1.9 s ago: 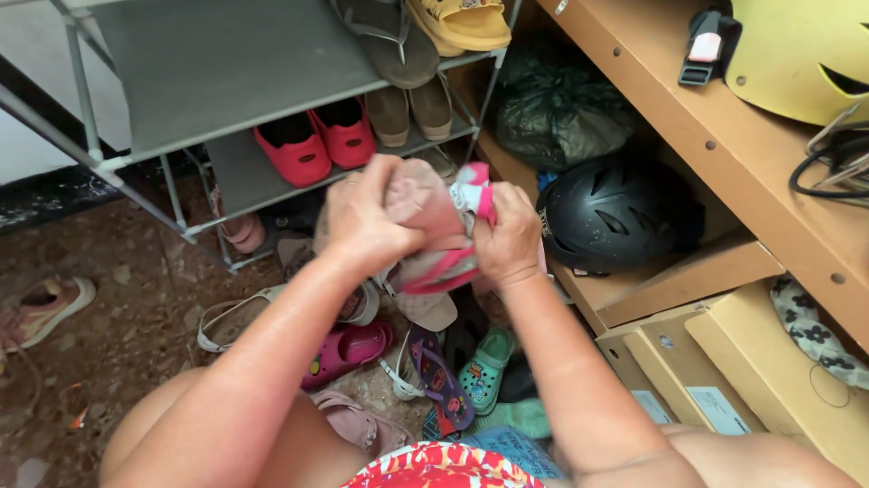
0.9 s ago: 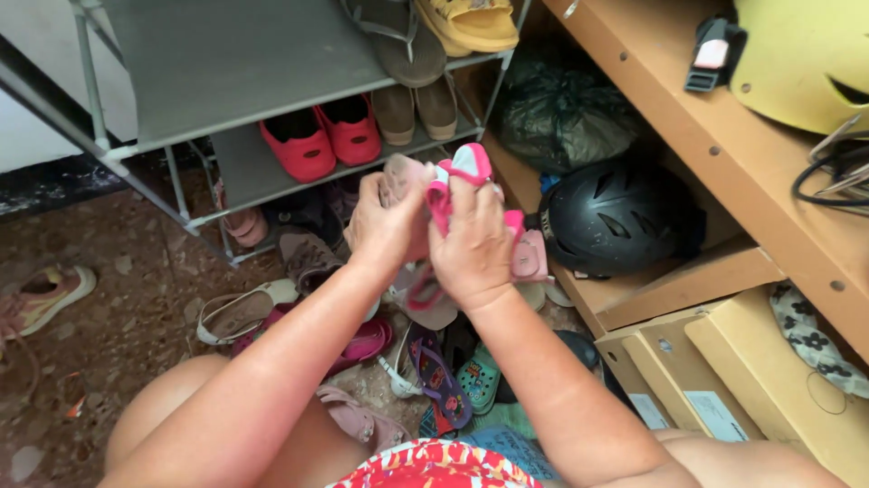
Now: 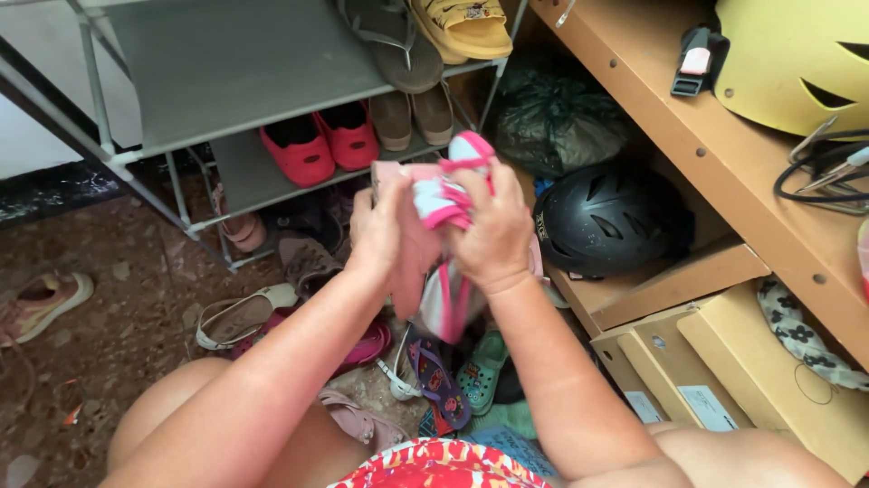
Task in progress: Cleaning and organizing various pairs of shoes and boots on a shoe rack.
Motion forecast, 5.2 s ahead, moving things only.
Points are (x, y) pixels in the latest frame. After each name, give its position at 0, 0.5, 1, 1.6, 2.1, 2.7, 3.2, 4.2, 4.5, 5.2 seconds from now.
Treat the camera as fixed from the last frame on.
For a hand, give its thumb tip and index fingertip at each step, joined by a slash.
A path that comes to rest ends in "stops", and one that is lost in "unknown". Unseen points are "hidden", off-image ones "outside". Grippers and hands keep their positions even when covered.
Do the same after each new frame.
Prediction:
pink lace-up boot with side pouch: (411, 237) (406, 207) (413, 210) (406, 185) (420, 217) (362, 162) (387, 190) (415, 234) (404, 242) (409, 241)
pink lace-up boot with side pouch: (537, 255) (537, 255) (537, 255) hidden hidden hidden (479, 244) (474, 230) (448, 233) (468, 237)
gray cloth with pink trim: (448, 217) (467, 206) (481, 181) (459, 251) (508, 181) (487, 275) (471, 324) stops
left hand: (397, 174)/(395, 189) (370, 156)/(376, 171) (365, 144)/(395, 152) (343, 137)/(371, 140) (379, 151)/(411, 150) (288, 141)/(338, 127) (321, 176)/(368, 184) (428, 273)/(392, 261) (431, 278)/(386, 259) (438, 286)/(385, 254)
right hand: (436, 204)/(452, 171) (460, 217)/(465, 192) (491, 188)/(493, 165) (479, 209)/(478, 181) (546, 180)/(518, 157) (462, 237)/(450, 236) (492, 246)/(498, 242) (496, 228)/(497, 224) (448, 252)/(473, 236) (479, 246)/(488, 256)

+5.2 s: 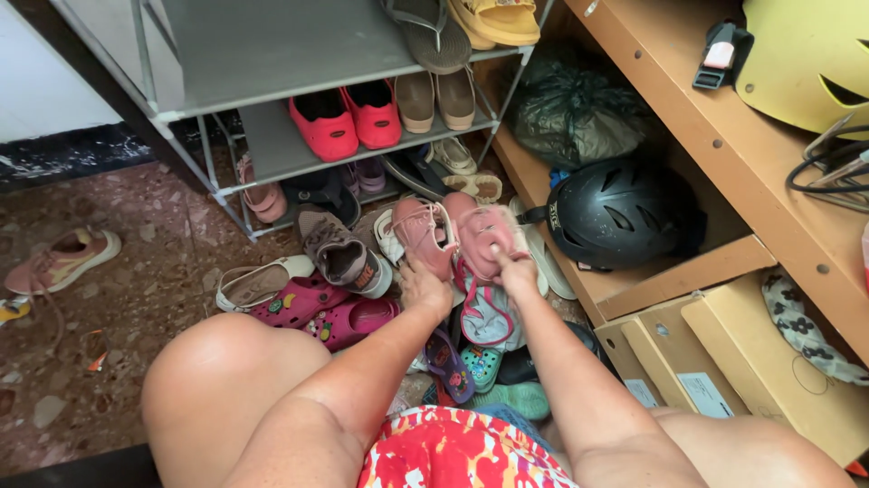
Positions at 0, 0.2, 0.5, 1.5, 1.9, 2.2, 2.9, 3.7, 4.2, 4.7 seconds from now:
pink lace-up boot with side pouch: (426, 236) (429, 235) (434, 250) (443, 242) (457, 247) (471, 243) (485, 137) outside outside outside
pink lace-up boot with side pouch: (483, 236) (507, 204) (450, 159) (402, 242) (415, 241) (421, 243) (427, 146) outside outside outside
left hand: (451, 281)/(402, 247) (437, 273)/(408, 247) (439, 279)/(409, 250) (428, 272)/(370, 257) (436, 286)/(386, 261) (443, 289)/(405, 270) (449, 215)/(404, 183) outside outside outside
right hand: (493, 246)/(500, 256) (523, 211)/(526, 219) (481, 180)/(481, 190) (427, 268)/(451, 214) (462, 260)/(476, 243) (478, 268)/(490, 243) (472, 184)/(493, 140) outside outside outside

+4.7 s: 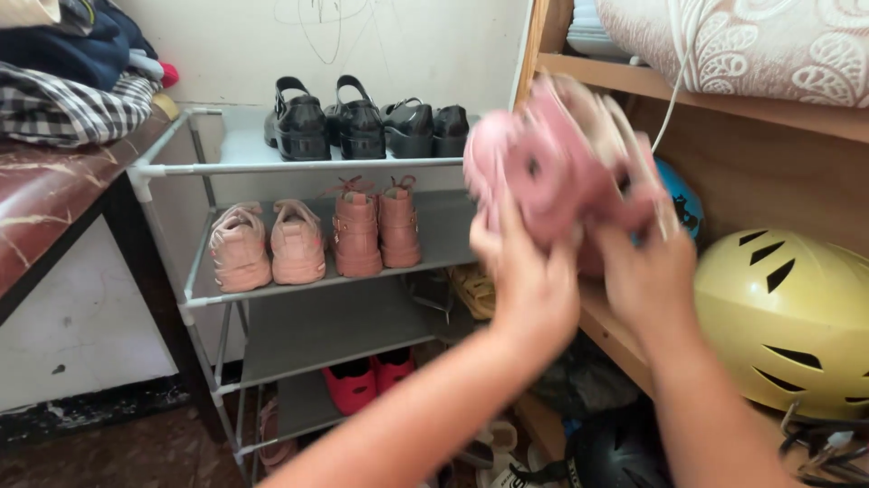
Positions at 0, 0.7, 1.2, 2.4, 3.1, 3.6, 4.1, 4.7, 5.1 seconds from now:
pink lace-up boot with side pouch: (627, 176) (582, 112) (564, 101) (564, 102) (561, 104) (557, 105) (550, 105) (537, 115) (537, 115)
pink lace-up boot with side pouch: (536, 163) (532, 81) (516, 91) (514, 102) (492, 106) (497, 104) (493, 114) (480, 115) (480, 115)
pair of small black strap shoes: (426, 130) (426, 130) (426, 130) (426, 130) (398, 132) (394, 137) (395, 135) (423, 146) (423, 146)
left hand: (570, 227)/(501, 177) (541, 118)/(508, 100) (521, 138)/(503, 133) (522, 147)/(500, 122) (455, 150)/(448, 142) (460, 159)/(443, 147) (470, 160)/(451, 141) (459, 223)/(461, 212) (382, 275)/(383, 239)
right hand: (597, 219)/(640, 147) (569, 108)/(579, 94) (547, 130)/(564, 110) (551, 132)/(575, 107) (489, 140)/(531, 109) (483, 138)/(528, 119) (486, 144)/(519, 119) (469, 213)/(473, 210) (387, 247)/(422, 211)

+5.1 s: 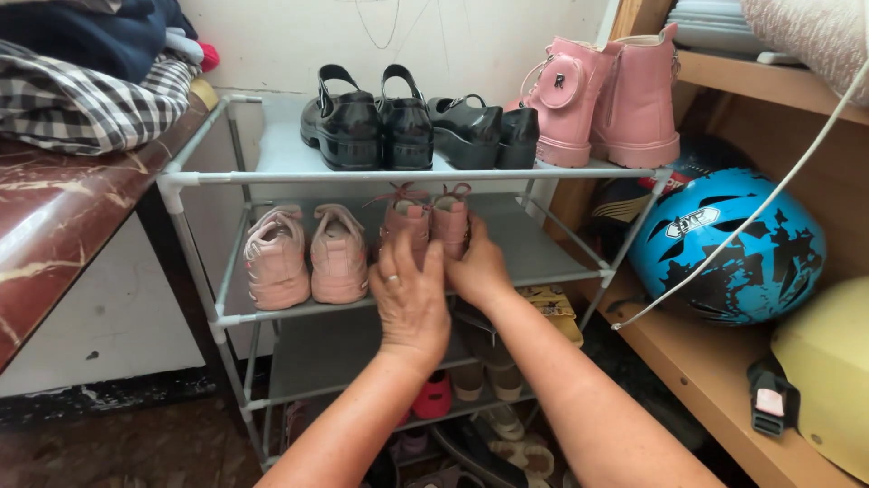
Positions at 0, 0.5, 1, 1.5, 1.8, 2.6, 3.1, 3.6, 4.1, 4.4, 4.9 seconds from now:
pair of small dusty-pink ankle boots: (426, 230) (430, 227) (431, 228) (423, 243) (423, 243) (423, 243) (432, 232) (440, 289) (196, 4) (248, 14) outside
left hand: (432, 284)/(438, 244) (437, 258)/(392, 205) (438, 261)/(381, 211) (411, 141)/(336, 81) (405, 133)/(370, 103) (424, 263)/(421, 247) (433, 256)/(387, 216) (441, 296)/(380, 207) (224, 48)/outside (251, 59)/outside (271, 41)/outside
right hand: (437, 248)/(478, 207) (439, 254)/(470, 209) (441, 265)/(481, 205) (471, 139)/(514, 101) (475, 147)/(508, 127) (449, 266)/(495, 239) (444, 255)/(469, 227) (482, 302)/(489, 241) (256, 55)/outside (285, 77)/(306, 46) (327, 38)/(339, 13)

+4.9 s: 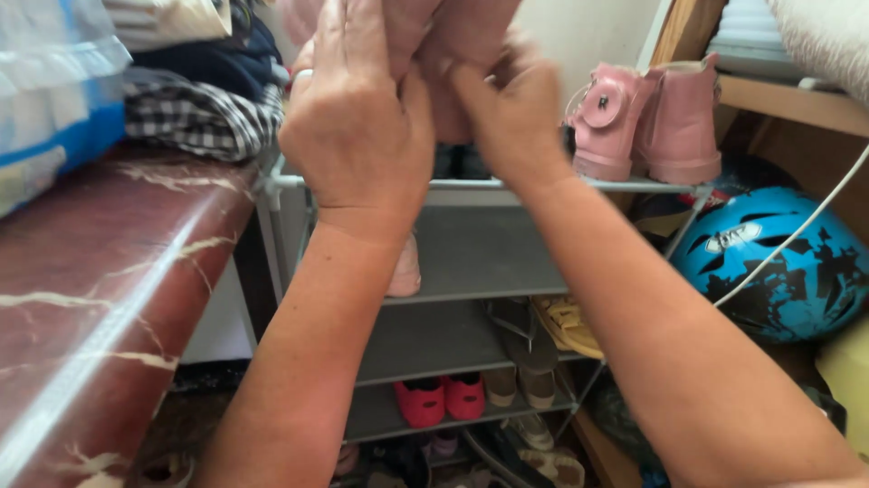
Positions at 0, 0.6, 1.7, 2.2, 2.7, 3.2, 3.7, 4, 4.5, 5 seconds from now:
pair of small dusty-pink ankle boots: (434, 41) (564, 299) (491, 239) (480, 231) (481, 244) (481, 244) hidden hidden hidden hidden
left hand: (410, 76)/outside (543, 326)/(522, 268) (481, 264)/(453, 222) (472, 256)/(435, 220) (499, 314)/(464, 265) (520, 337)/(512, 289) (528, 419)/(527, 404) (543, 456)/(542, 443) outside outside
right hand: (447, 72)/(452, 52) (564, 322)/(580, 290) (490, 266)/(510, 239) (486, 256)/(508, 223) (500, 287)/(531, 248) (558, 286)/(558, 263) (625, 423)/(623, 414) (595, 470)/(593, 456) outside outside

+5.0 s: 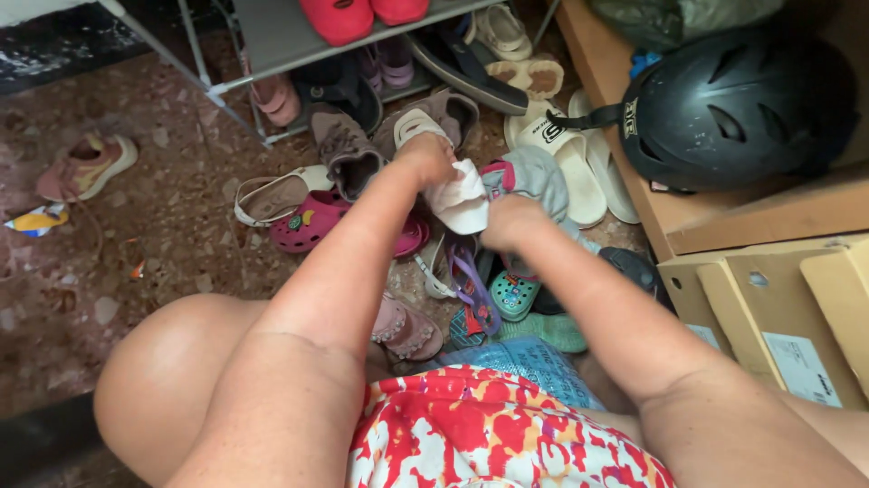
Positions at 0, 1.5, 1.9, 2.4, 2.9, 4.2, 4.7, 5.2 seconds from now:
purple flip-flop: (472, 287) (429, 273) stops
white flat shoe with ankle strap: (437, 268) (459, 249) (441, 249) (368, 112) (382, 121) (444, 150) (450, 157) (459, 162)
white flat shoe with ankle strap: (281, 194) (281, 194) (281, 194) (276, 166) (278, 168) (396, 143) (401, 146) (415, 151)
white quilted sandal: (444, 174) (438, 155) (438, 155) (438, 155) (438, 155) (438, 155) (438, 155) hidden
left hand: (461, 180)/(449, 165) (422, 98)/(401, 104) (376, 156)/(357, 148) (328, 188)/(332, 183) (325, 173)/(333, 162) (424, 137)/(383, 143) (421, 161)/(403, 157) (420, 169)/(410, 158)
right hand: (491, 231)/(499, 226) (449, 300)/(453, 269) (453, 282)/(468, 268) (414, 173)/(421, 172) (423, 173)/(428, 172) (521, 194)/(538, 183) (463, 208)/(477, 193) (465, 219)/(479, 191)

